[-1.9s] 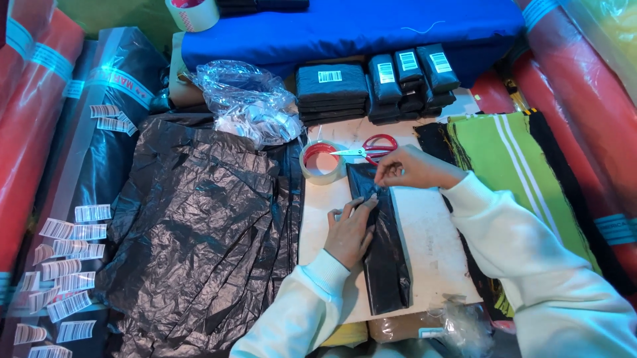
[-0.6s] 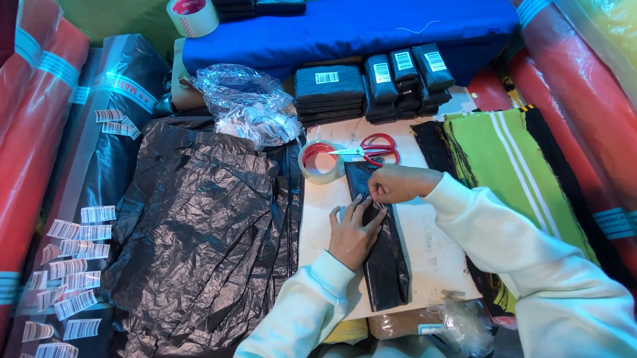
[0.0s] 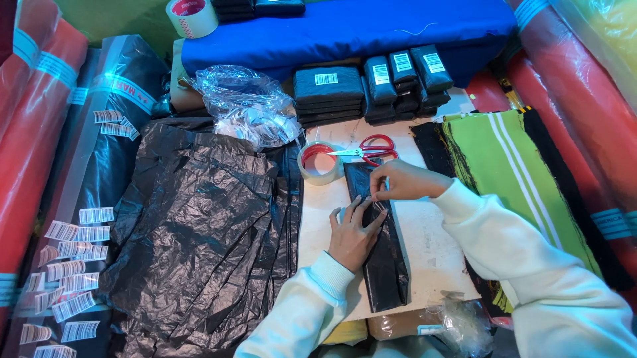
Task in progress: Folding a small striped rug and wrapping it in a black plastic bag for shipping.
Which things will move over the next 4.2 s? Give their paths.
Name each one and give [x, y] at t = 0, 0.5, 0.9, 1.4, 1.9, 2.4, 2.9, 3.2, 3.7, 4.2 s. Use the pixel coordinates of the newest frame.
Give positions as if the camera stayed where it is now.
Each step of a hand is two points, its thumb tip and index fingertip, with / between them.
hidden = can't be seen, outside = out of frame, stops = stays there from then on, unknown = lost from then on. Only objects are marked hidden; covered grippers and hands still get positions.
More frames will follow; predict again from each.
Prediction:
left hand: [376, 227]/[386, 215] [377, 225]/[387, 212] [378, 228]/[388, 213] [379, 226]/[388, 212] [379, 228]/[389, 214] [383, 234]/[387, 217] [387, 239]/[392, 220] [386, 240]/[393, 220] [389, 283]/[396, 249] [368, 281]/[353, 249]
right hand: [374, 197]/[374, 199] [401, 205]/[385, 205] [397, 206]/[382, 204] [397, 206]/[381, 204] [404, 205]/[389, 205] [377, 199]/[373, 210] [378, 199]/[377, 211] [379, 200]/[377, 210] [377, 201]/[371, 189] [371, 222]/[362, 203]

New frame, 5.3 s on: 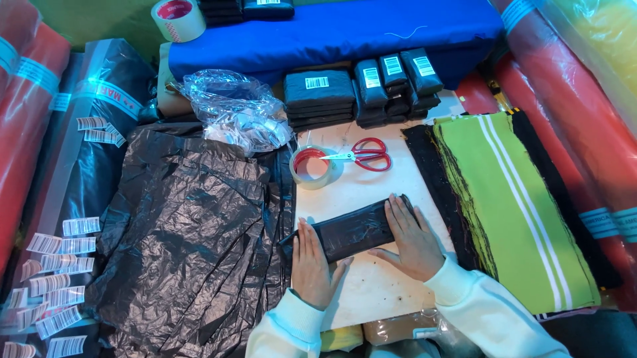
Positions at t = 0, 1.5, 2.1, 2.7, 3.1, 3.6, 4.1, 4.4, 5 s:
right hand: [371, 253]/[385, 203] [410, 227]/[416, 214] [411, 223]/[418, 203] [415, 209]/[415, 186] [361, 241]/[376, 195] [384, 247]/[409, 193] [385, 228]/[390, 188] [363, 255]/[377, 198] [360, 261]/[377, 201]

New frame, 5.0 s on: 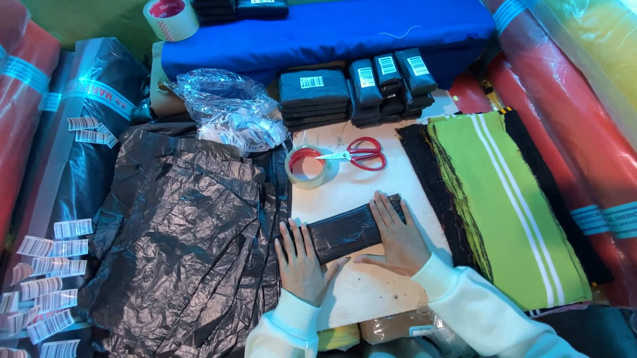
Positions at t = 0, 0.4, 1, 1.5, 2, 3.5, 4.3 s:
left hand: [347, 260]/[301, 222] [344, 262]/[298, 225] [387, 222]/[379, 217] [385, 223]/[375, 224] [384, 221]/[375, 217] [384, 223]/[375, 216] [386, 229]/[385, 222]
right hand: [355, 261]/[371, 201] [382, 255]/[399, 195] [393, 203]/[392, 186] [394, 202]/[396, 199] [401, 206]/[401, 205] [402, 221]/[388, 206] [401, 239]/[400, 220]

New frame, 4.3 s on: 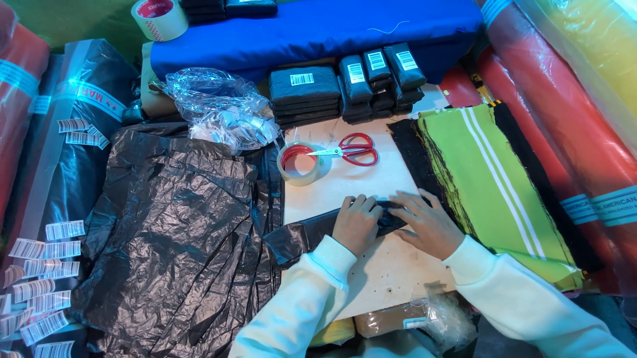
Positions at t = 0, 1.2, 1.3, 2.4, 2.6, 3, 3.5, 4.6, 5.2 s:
left hand: [377, 223]/[377, 217] [382, 230]/[374, 230] [380, 227]/[373, 228] [379, 223]/[379, 219] [379, 224]/[378, 218] [380, 222]/[378, 215] [365, 247]/[365, 219] [388, 228]/[385, 220] [392, 231]/[388, 225]
right hand: [393, 233]/[391, 214] [389, 202]/[389, 208] [389, 202]/[389, 207] [393, 204]/[392, 200] [402, 206]/[404, 202] [392, 210]/[399, 204] [401, 213]/[401, 198] [405, 231]/[412, 226] [412, 223]/[400, 217]

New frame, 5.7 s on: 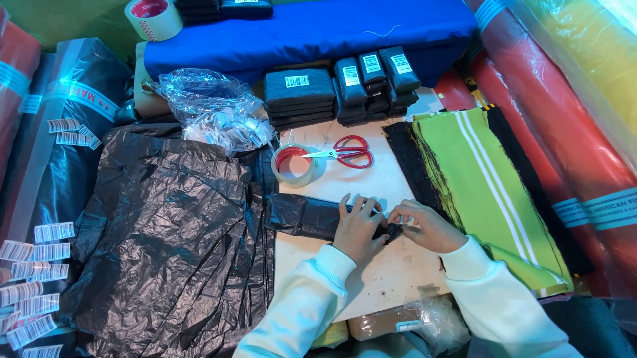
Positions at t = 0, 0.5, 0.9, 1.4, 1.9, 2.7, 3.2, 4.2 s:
left hand: [386, 234]/[380, 227] [390, 256]/[386, 246] [389, 257]/[386, 249] [391, 263]/[392, 246] [395, 262]/[394, 248] [397, 257]/[394, 237] [383, 245]/[386, 247] [386, 241]/[390, 243]
right hand: [400, 227]/[392, 226] [390, 224]/[390, 229] [381, 229]/[385, 229] [378, 229]/[380, 227] [376, 226]/[377, 225] [381, 227]/[377, 223] [387, 222]/[388, 221] [394, 217]/[389, 208]

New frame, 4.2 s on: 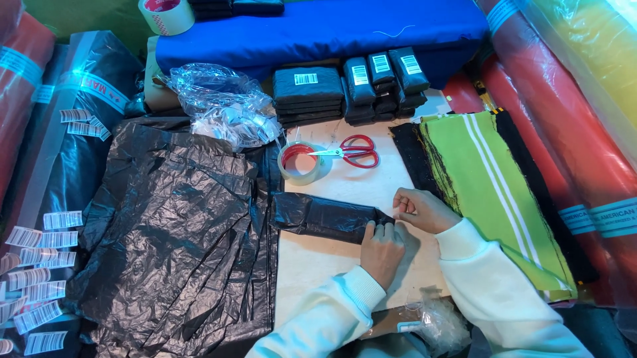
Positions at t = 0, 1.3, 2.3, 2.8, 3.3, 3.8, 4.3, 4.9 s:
long black plastic-wrapped package: [331, 218] [323, 216] [336, 225] [350, 215] [350, 200] stops
left hand: [390, 241]/[394, 243] [375, 247]/[370, 245] [344, 283]/[350, 248] [346, 228]/[354, 205] [355, 239]/[351, 227] [350, 241]/[344, 241] [351, 245]/[338, 238] [339, 247]/[331, 252]
right hand: [399, 217]/[394, 208] [381, 232]/[376, 233] [367, 281]/[374, 279] [366, 258]/[369, 259] [363, 234]/[367, 237] [363, 236]/[364, 238] [365, 237]/[366, 238] [366, 242]/[366, 240]

